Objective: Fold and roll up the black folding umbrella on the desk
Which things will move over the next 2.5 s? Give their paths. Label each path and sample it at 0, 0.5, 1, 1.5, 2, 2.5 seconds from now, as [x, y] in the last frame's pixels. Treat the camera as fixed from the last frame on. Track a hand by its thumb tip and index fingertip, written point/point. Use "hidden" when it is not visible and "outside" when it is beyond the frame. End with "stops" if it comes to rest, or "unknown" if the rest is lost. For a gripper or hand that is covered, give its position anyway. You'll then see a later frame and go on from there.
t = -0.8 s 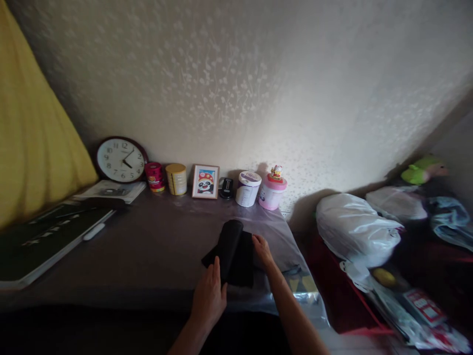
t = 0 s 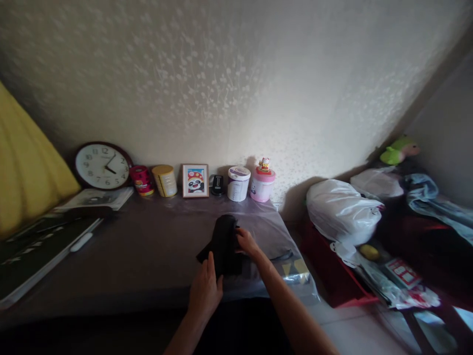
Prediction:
left hand: [216, 274]/[211, 253] [216, 274]/[212, 252] [216, 274]/[211, 253] [215, 275]/[213, 253] [216, 280]/[216, 259] [230, 285]/[232, 282]
right hand: [234, 234]/[230, 231] [239, 237]/[232, 231] [238, 237]/[231, 231] [230, 232]/[231, 227] [219, 234]/[232, 225] [220, 233]/[232, 227]

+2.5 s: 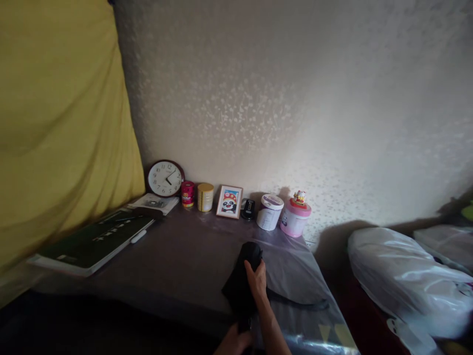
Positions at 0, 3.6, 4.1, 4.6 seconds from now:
black folding umbrella: [243, 281] [268, 285] stops
left hand: [256, 327]/[257, 325] [264, 342]/[251, 295] [262, 345]/[252, 293] [257, 339]/[248, 286]

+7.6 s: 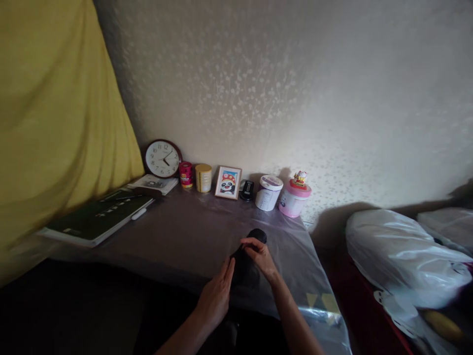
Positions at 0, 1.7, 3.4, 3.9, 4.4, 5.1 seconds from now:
black folding umbrella: [245, 256] [239, 252] [245, 244] [252, 252] [255, 253] [261, 261]
left hand: [221, 290]/[234, 259] [208, 275]/[222, 243] [234, 270]/[228, 269] [232, 276]/[237, 264] [230, 279]/[233, 259] [233, 286]/[236, 256]
right hand: [246, 249]/[241, 243] [280, 260]/[274, 256] unknown

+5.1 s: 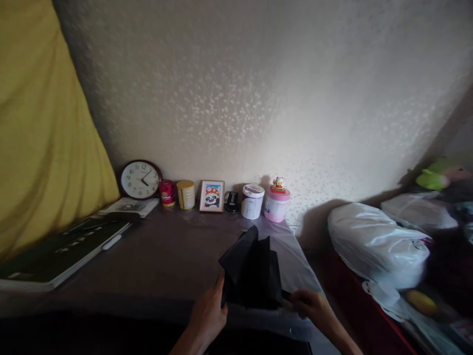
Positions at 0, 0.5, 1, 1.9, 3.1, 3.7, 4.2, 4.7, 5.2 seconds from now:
left hand: [222, 303]/[223, 270] [220, 318]/[230, 277] [224, 322]/[234, 282] [227, 317]/[243, 277] [225, 313]/[236, 273] [226, 315]/[236, 274] [225, 309]/[233, 278] [235, 300]/[244, 273] [235, 314]/[243, 274]
right hand: [294, 302]/[291, 305] [274, 256]/[265, 247] [242, 241]/[239, 243] [235, 253]/[230, 256] [281, 253]/[279, 255] [254, 243]/[254, 241] [237, 245]/[237, 242] [232, 249]/[228, 249] [236, 255]/[230, 257]

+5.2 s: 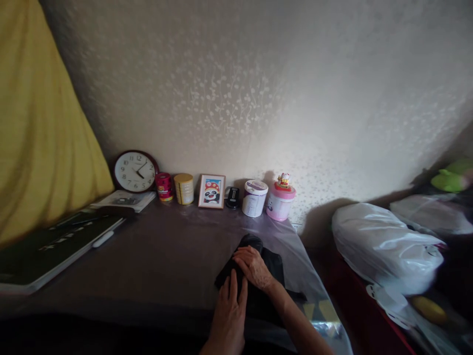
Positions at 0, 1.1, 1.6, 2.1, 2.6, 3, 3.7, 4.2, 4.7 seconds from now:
left hand: [235, 322]/[245, 279] [229, 325]/[238, 278] [226, 324]/[237, 278] [228, 326]/[236, 278] [225, 319]/[235, 282] [235, 308]/[241, 285] [230, 303]/[239, 276] [226, 307]/[237, 276] [231, 305]/[236, 275]
right hand: [237, 259]/[231, 260] [278, 247]/[276, 244] [279, 264]/[276, 266] [258, 244]/[255, 243] [240, 245]/[240, 241] [238, 251]/[234, 250] [245, 251]/[238, 248] [246, 245]/[241, 245] [277, 248]/[273, 248]

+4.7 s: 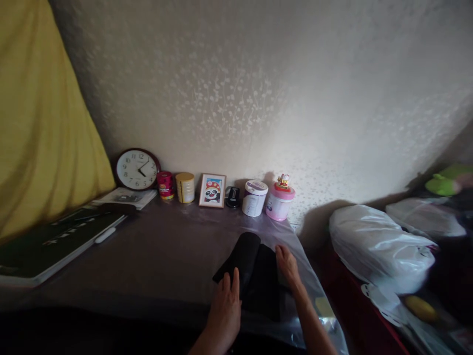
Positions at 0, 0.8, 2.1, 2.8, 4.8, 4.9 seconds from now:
black folding umbrella: [250, 274] [248, 273] [243, 272] [243, 272] [260, 278] [258, 280]
left hand: [231, 301]/[236, 271] [225, 313]/[235, 271] [231, 303]/[233, 282] [231, 301]/[240, 272] [222, 316]/[232, 258] [221, 315]/[231, 261]
right hand: [276, 247]/[272, 247] [272, 255]/[271, 263] [238, 246]/[233, 245] [246, 233]/[240, 233] unknown

